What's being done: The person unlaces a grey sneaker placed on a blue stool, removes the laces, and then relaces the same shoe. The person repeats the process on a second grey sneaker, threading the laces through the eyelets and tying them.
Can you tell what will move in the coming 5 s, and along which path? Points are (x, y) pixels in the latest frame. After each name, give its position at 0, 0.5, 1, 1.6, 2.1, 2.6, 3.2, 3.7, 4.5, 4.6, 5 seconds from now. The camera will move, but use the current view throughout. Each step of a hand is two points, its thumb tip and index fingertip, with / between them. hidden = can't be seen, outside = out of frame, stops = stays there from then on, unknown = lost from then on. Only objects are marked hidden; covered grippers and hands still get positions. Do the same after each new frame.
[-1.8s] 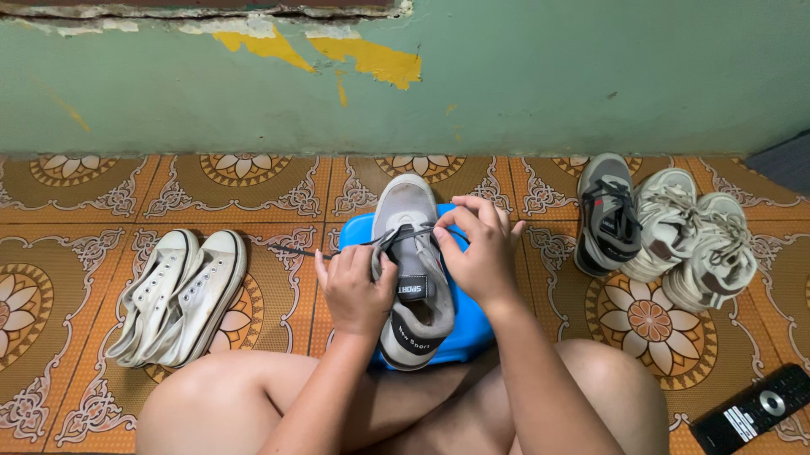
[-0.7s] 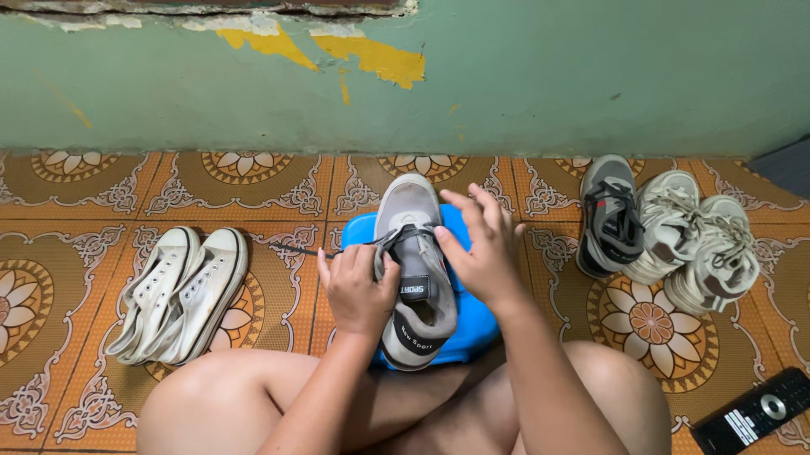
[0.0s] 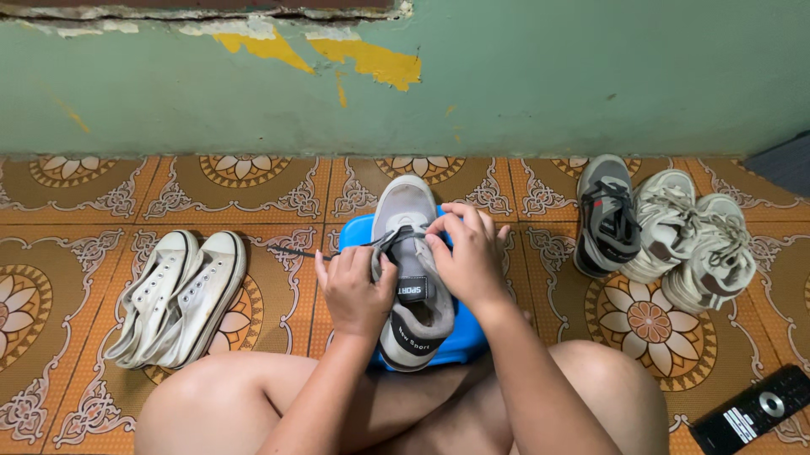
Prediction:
right hand: (429, 239)/(434, 237) (445, 228)/(450, 222) (463, 218)/(468, 214) (463, 213)/(469, 207) (422, 240)/(427, 229) (431, 237)/(434, 235) (450, 223)/(455, 220) (468, 212)/(471, 212) (426, 233)/(430, 208) (422, 235)/(422, 213) (424, 237)/(431, 235)

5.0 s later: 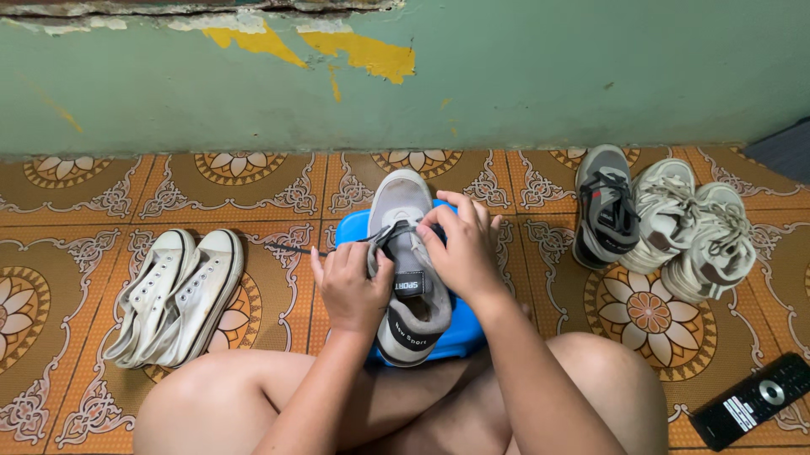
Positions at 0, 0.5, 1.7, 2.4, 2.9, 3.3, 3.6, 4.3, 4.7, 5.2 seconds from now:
left hand: (381, 253)/(371, 254) (380, 252)/(372, 253) (380, 255)/(371, 255) (377, 253)/(368, 254) (377, 253)/(368, 253) (378, 253)/(368, 253) (377, 254)/(368, 252) (376, 253)/(367, 252) (380, 254)/(368, 234) (399, 234)/(397, 216)
right hand: (419, 231)/(426, 228) (438, 220)/(444, 217) (456, 210)/(458, 209) (443, 221)/(444, 219) (433, 223)/(438, 200) (416, 239)/(421, 234) (426, 239)/(432, 236) (410, 243)/(452, 189) (454, 231)/(475, 206) (423, 253)/(432, 231)

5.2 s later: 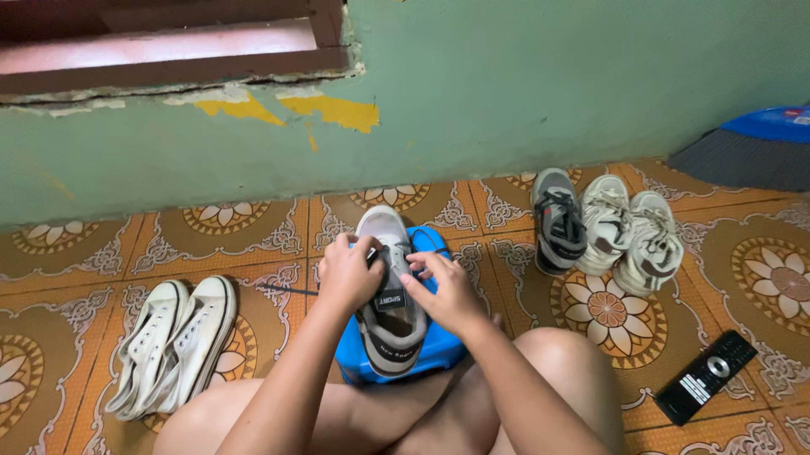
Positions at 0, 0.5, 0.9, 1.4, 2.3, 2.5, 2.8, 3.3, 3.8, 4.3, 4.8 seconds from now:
left hand: (380, 264)/(377, 248) (378, 266)/(375, 247) (376, 251)/(370, 250) (361, 246)/(358, 244) (376, 263)/(370, 245) (370, 258)/(368, 254) (371, 261)/(368, 257) (372, 261)/(366, 260) (363, 259)/(357, 260) (348, 259)/(343, 261) (373, 254)/(361, 246)

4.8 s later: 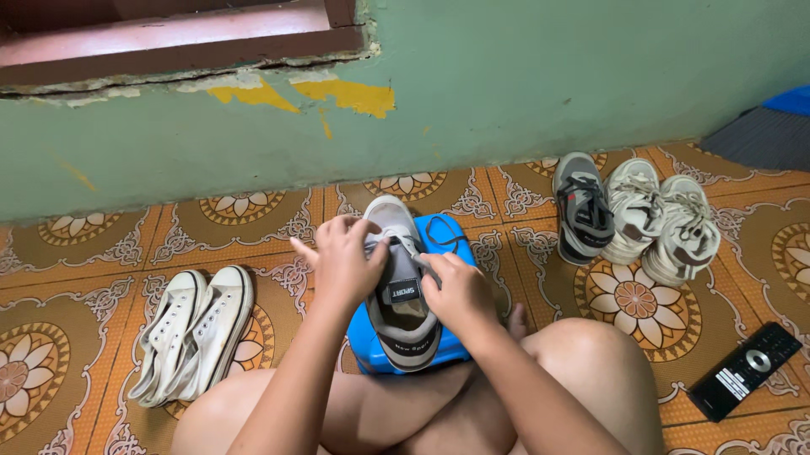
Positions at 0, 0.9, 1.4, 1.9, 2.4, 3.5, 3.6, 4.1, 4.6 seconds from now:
left hand: (385, 243)/(373, 234) (389, 254)/(383, 246) (387, 266)/(377, 260) (392, 263)/(380, 248) (389, 256)/(381, 254) (394, 278)/(377, 260) (398, 273)/(381, 257) (382, 263)/(379, 250) (387, 268)/(378, 260)

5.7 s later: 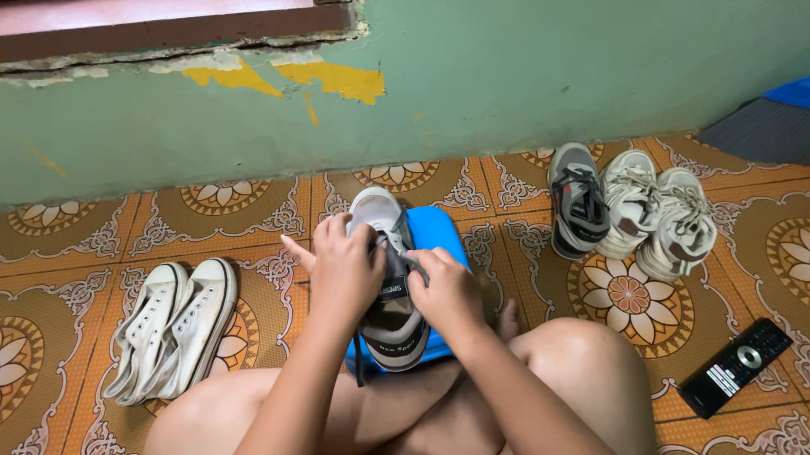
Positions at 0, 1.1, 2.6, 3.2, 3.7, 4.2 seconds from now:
left hand: (381, 248)/(366, 238) (378, 261)/(367, 255) (376, 254)/(369, 244) (382, 270)/(369, 267) (384, 283)/(372, 280) (385, 289)/(374, 288)

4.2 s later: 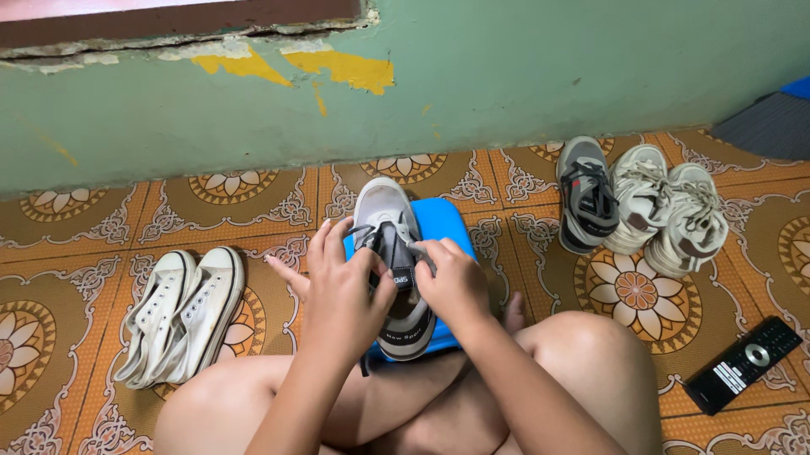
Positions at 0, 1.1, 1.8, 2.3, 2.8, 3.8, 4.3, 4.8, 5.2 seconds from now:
dark grey shoelace: (376, 238) (372, 243) (373, 247) (372, 284) (364, 264) (370, 253) (366, 240) stops
left hand: (391, 280)/(379, 278) (388, 289)/(376, 288) (392, 298)/(377, 295) (364, 240)/(368, 210) (361, 236)/(358, 227) (348, 237)/(344, 242) (327, 238)/(321, 241) (317, 234)/(314, 237) (308, 230)/(303, 224)

